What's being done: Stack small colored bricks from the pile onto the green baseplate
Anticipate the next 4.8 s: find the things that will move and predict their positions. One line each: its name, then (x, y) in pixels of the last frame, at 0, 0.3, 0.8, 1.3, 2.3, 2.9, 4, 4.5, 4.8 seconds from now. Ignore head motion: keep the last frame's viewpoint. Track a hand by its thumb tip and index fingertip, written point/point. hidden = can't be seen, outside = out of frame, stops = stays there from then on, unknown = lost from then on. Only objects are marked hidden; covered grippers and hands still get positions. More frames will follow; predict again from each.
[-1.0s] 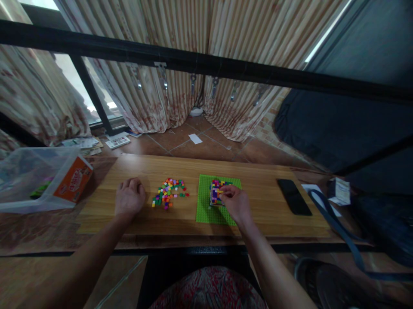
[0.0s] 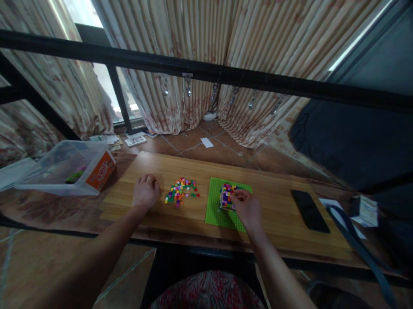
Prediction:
small green brick: (194, 196) (194, 196) (192, 195) (221, 205) (232, 197) (233, 197) hidden hidden hidden
right hand: (232, 195)/(232, 194) (209, 202)/(204, 201) (195, 198)/(191, 199) (224, 207)/(220, 205) (235, 199)/(232, 197) (233, 197)/(234, 196) (203, 210)/(197, 210) (191, 196)/(189, 198) (192, 202)/(188, 201)

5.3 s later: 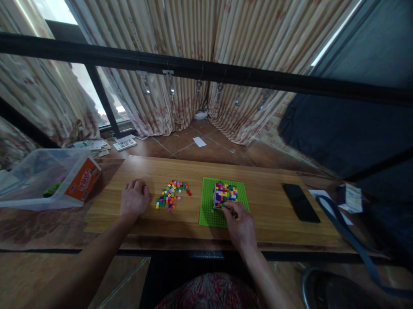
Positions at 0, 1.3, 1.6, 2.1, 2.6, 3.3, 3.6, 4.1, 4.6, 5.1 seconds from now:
small orange brick: (223, 206) (229, 197) (228, 197) (229, 197) hidden hidden hidden hidden hidden hidden
small red-orange brick: (174, 207) (174, 207) (174, 207) (174, 207) (174, 207) (174, 207) (184, 212) (227, 202) (229, 196) (231, 196)
right hand: (224, 207)/(221, 207) (230, 195)/(229, 196) (230, 195)/(229, 196) (229, 195)/(228, 197) (218, 202)/(216, 202) (175, 208)/(172, 210) (186, 213)/(182, 216) (230, 205)/(226, 204) (231, 198)/(228, 195) (233, 196)/(232, 196)

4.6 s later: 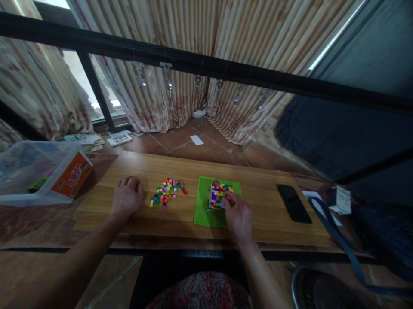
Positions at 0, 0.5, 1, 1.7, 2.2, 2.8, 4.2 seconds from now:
small magenta brick: (164, 209) (164, 209) (164, 209) (164, 209) (163, 209) (178, 214) (229, 198)
right hand: (226, 198)/(223, 195) (229, 196)/(227, 196) (228, 196)/(227, 196) (224, 199)/(222, 199) (165, 211)/(166, 211) (180, 216)/(176, 219) (231, 198)/(227, 195)

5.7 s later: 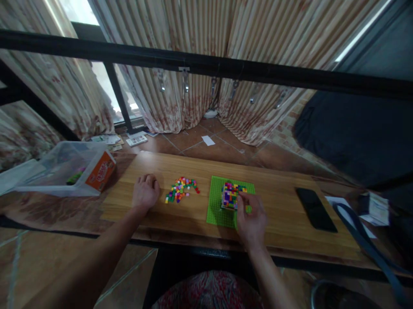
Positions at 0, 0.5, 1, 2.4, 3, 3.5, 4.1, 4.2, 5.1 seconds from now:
small purple brick: (178, 200) (178, 200) (186, 205) (248, 199) (243, 197) hidden hidden hidden hidden
small pale brick: (167, 198) (167, 198) (167, 198) (167, 198) (167, 198) (167, 198) (167, 199) (167, 199) (187, 198)
right hand: (239, 199)/(237, 196) (176, 202)/(181, 203) (186, 206)/(184, 208) (248, 198)/(246, 198) (244, 195)/(245, 196) (250, 197)/(249, 196) (170, 205)/(164, 203) (168, 204)/(164, 204) (188, 197)/(186, 197)

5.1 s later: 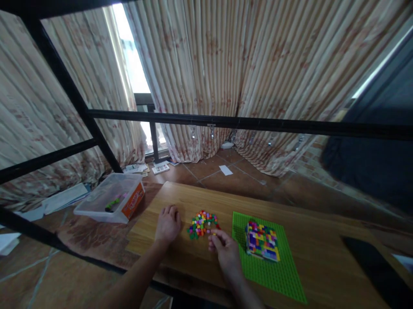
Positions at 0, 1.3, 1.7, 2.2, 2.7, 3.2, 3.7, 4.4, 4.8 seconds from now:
small pale brick: (210, 234) (217, 242) (244, 250) (282, 248) (277, 243) (281, 243) (275, 242) hidden hidden
right hand: (212, 234)/(208, 233) (216, 240)/(217, 244) (245, 253)/(241, 249) (287, 247)/(282, 248) (275, 238)/(275, 246) (286, 242)/(280, 250) (276, 239)/(276, 245) (284, 248)/(278, 251) (217, 242)/(213, 241)

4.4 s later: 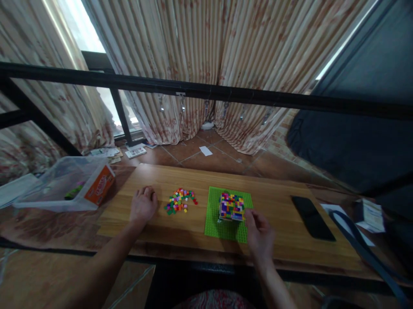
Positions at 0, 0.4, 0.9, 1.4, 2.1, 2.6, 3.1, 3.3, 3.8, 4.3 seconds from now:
small yellow brick: (185, 210) (185, 210) (189, 214) (245, 216) (244, 210) (243, 210) hidden hidden hidden hidden
left hand: (154, 194)/(155, 194) (154, 195)/(155, 195) (153, 195)/(155, 193) (154, 194)/(155, 194) (154, 194)/(155, 193) (154, 194)/(155, 194) (153, 194)/(154, 193) (153, 195)/(154, 194) (153, 194)/(156, 194) (171, 202)/(176, 194)
right hand: (246, 211)/(242, 214) (191, 215)/(188, 215) (191, 216)/(187, 219) (245, 216)/(243, 216) (244, 210)/(245, 209) (243, 209)/(245, 209) (250, 215)/(249, 217) (244, 218)/(243, 220) (188, 196)/(188, 189) (175, 201)/(171, 195)

